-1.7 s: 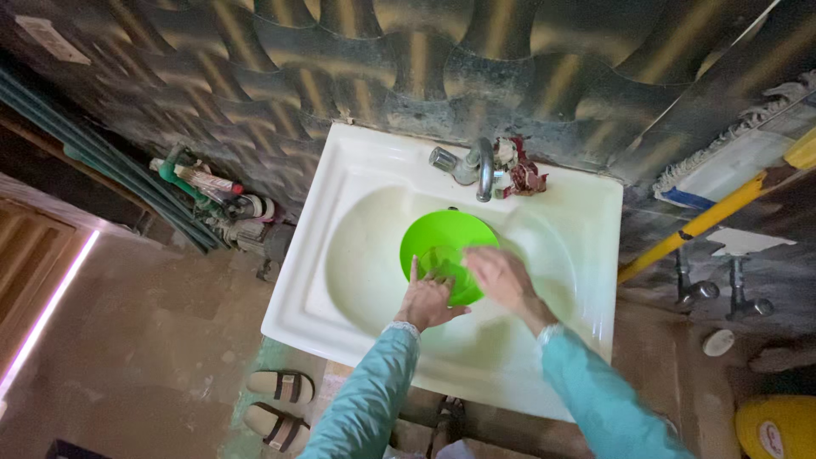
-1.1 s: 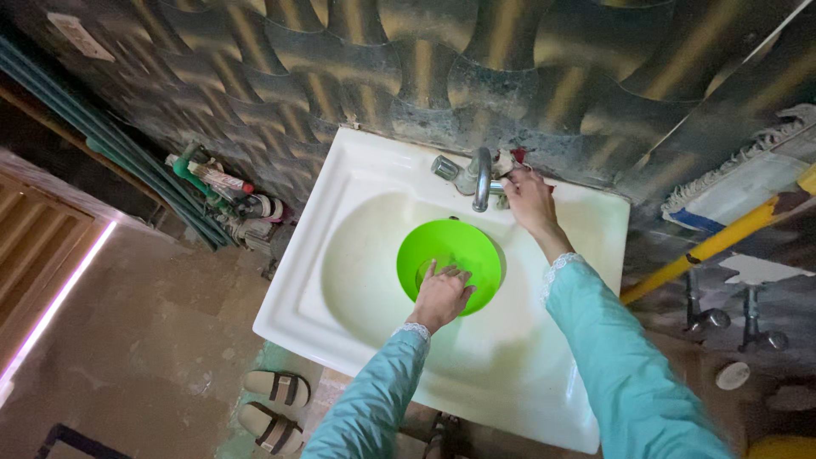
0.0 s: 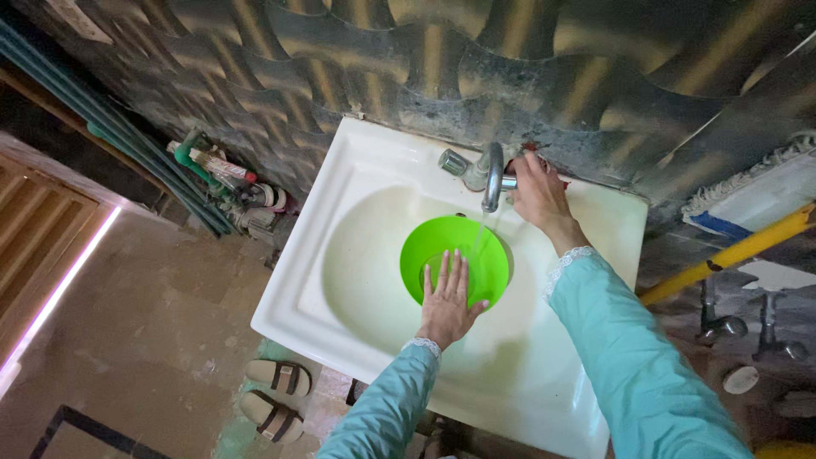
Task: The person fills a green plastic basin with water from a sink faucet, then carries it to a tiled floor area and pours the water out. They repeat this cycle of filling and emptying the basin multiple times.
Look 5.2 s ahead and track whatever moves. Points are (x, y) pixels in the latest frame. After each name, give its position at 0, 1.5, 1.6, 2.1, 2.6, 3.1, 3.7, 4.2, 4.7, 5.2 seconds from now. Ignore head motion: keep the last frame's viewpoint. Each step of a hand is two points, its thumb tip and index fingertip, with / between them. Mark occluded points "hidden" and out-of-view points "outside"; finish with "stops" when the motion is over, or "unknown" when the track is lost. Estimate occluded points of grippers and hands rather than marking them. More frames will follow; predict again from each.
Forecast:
left hand: (486, 303)/(462, 261) (481, 305)/(455, 260) (479, 305)/(453, 261) (477, 306)/(453, 260) (470, 305)/(449, 258) (463, 306)/(449, 259) (458, 305)/(449, 257) (459, 307)/(450, 259) (460, 301)/(448, 254) (459, 301)/(446, 253)
right hand: (512, 195)/(513, 170) (510, 192)/(512, 171) (511, 191)/(513, 169) (512, 177)/(511, 161) (498, 249)/(505, 224) (473, 306)/(492, 261) (467, 307)/(496, 267) (470, 310)/(501, 271) (471, 302)/(501, 262) (472, 300)/(500, 259)

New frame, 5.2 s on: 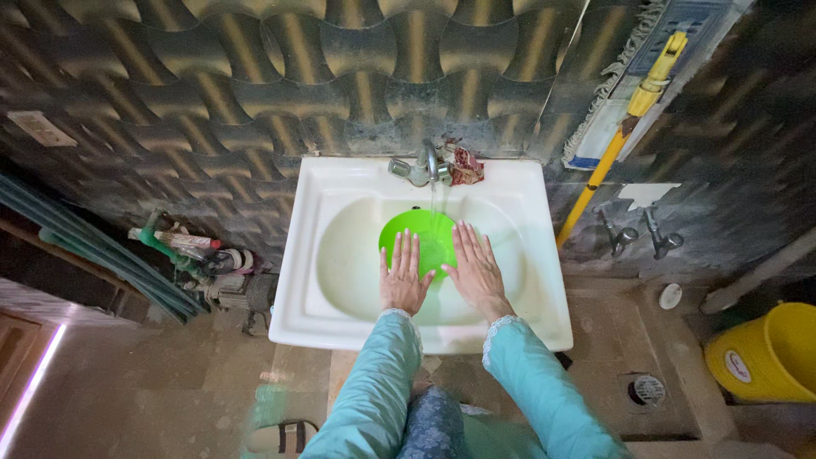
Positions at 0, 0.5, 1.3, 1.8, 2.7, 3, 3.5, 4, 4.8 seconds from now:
left hand: (435, 272)/(414, 235) (434, 271)/(414, 234) (431, 268)/(411, 232) (431, 264)/(411, 227) (432, 260)/(412, 224) (433, 260)/(413, 224) (436, 258)/(429, 226) (441, 260)/(426, 225) (438, 288)/(422, 253)
right hand: (445, 267)/(458, 227) (444, 266)/(457, 226) (442, 263)/(455, 225) (439, 261)/(451, 221) (441, 256)/(452, 217) (440, 258)/(452, 218) (444, 257)/(454, 218) (444, 260)/(456, 220) (442, 284)/(451, 245)

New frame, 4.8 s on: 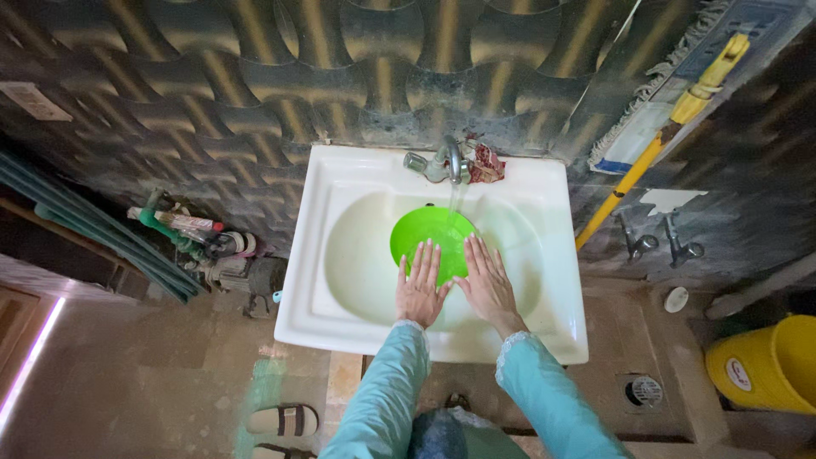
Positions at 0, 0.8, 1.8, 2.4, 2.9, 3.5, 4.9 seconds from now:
left hand: (452, 283)/(437, 246) (457, 289)/(443, 257) (457, 283)/(440, 253) (464, 285)/(448, 256) (467, 287)/(450, 257) (468, 289)/(450, 259) (479, 271)/(463, 243)
right hand: (456, 279)/(469, 239) (456, 280)/(467, 245) (461, 284)/(468, 251) (464, 291)/(464, 257) (466, 291)/(464, 254) (464, 291)/(465, 255) (466, 179)/(468, 170)

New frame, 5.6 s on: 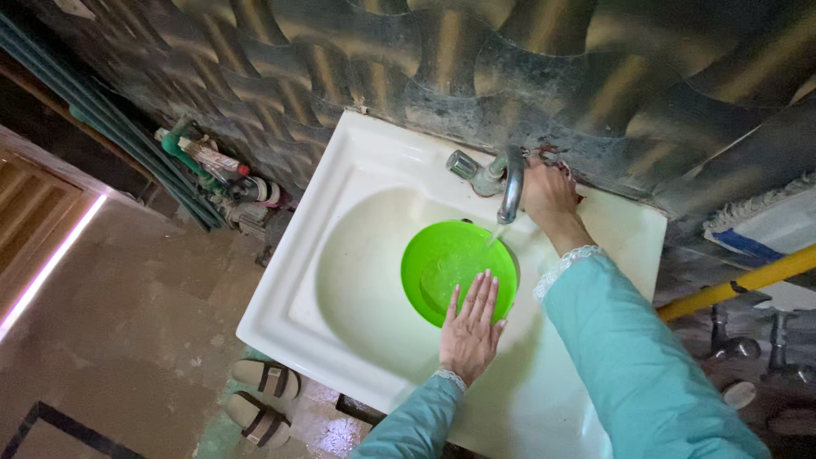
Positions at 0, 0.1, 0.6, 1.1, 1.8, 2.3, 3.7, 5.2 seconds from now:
green plastic basin: (459, 274) (459, 274) (459, 274) (459, 274) (459, 274) (459, 274) (454, 279) (378, 407)
chrome faucet knob: (530, 187) (530, 186) (527, 187) (525, 185) (524, 185) (529, 185) (514, 198) (514, 198)
left hand: (504, 320)/(493, 279) (503, 319)/(493, 278) (502, 320)/(492, 278) (502, 318)/(492, 277) (502, 318)/(491, 276) (505, 320)/(496, 278) (406, 298)/(396, 270) (341, 458)/(283, 433)
right hand: (521, 182)/(526, 184) (522, 184)/(527, 172) (509, 187)/(515, 180) (518, 189)/(521, 174) (517, 181)/(520, 169) (511, 185)/(516, 179) (491, 314)/(498, 284) (438, 409)/(442, 351)

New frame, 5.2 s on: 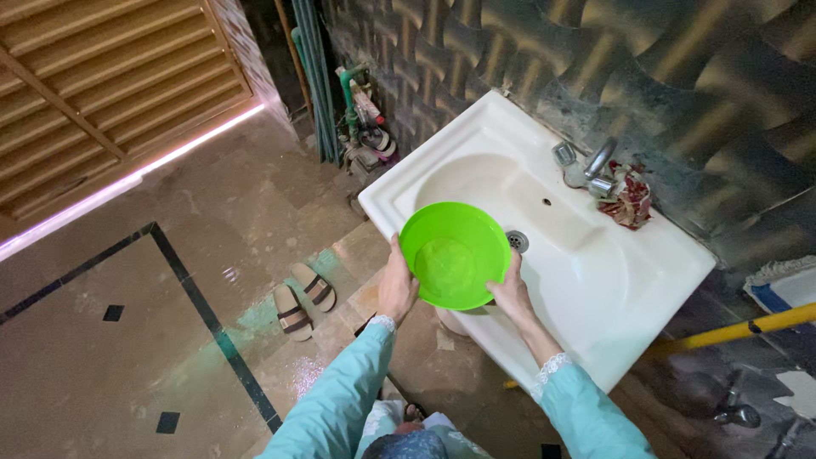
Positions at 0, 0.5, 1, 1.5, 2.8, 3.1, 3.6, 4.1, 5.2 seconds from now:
green plastic basin: (454, 255) (457, 254) (458, 250) (459, 245) (323, 309) (268, 350) outside outside hidden
left hand: (416, 273)/(392, 233) (421, 272)/(396, 231) (449, 273)/(430, 230) (427, 274)/(428, 276) (308, 353)/(316, 329) (266, 404)/(266, 388) outside outside outside
right hand: (491, 283)/(510, 246) (445, 321)/(452, 267) (461, 308)/(451, 283) (452, 295)/(449, 269) (358, 367)/(320, 344) (310, 396)/(295, 389) outside outside unknown

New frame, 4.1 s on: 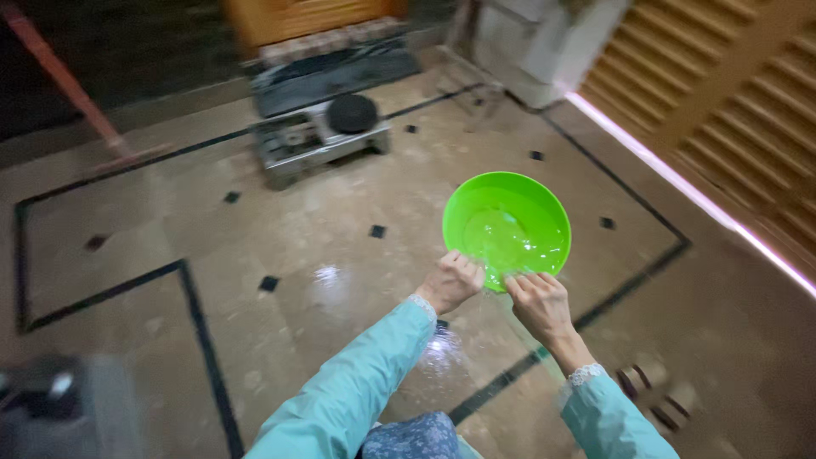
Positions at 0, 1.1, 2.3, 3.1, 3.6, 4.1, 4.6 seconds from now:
green plastic basin: (506, 231) (87, 226) outside outside outside outside outside
left hand: (469, 276)/(469, 277) (115, 289)/(114, 287) outside outside outside outside outside
right hand: (519, 294)/(508, 282) (152, 259)/(141, 261) outside outside outside outside outside

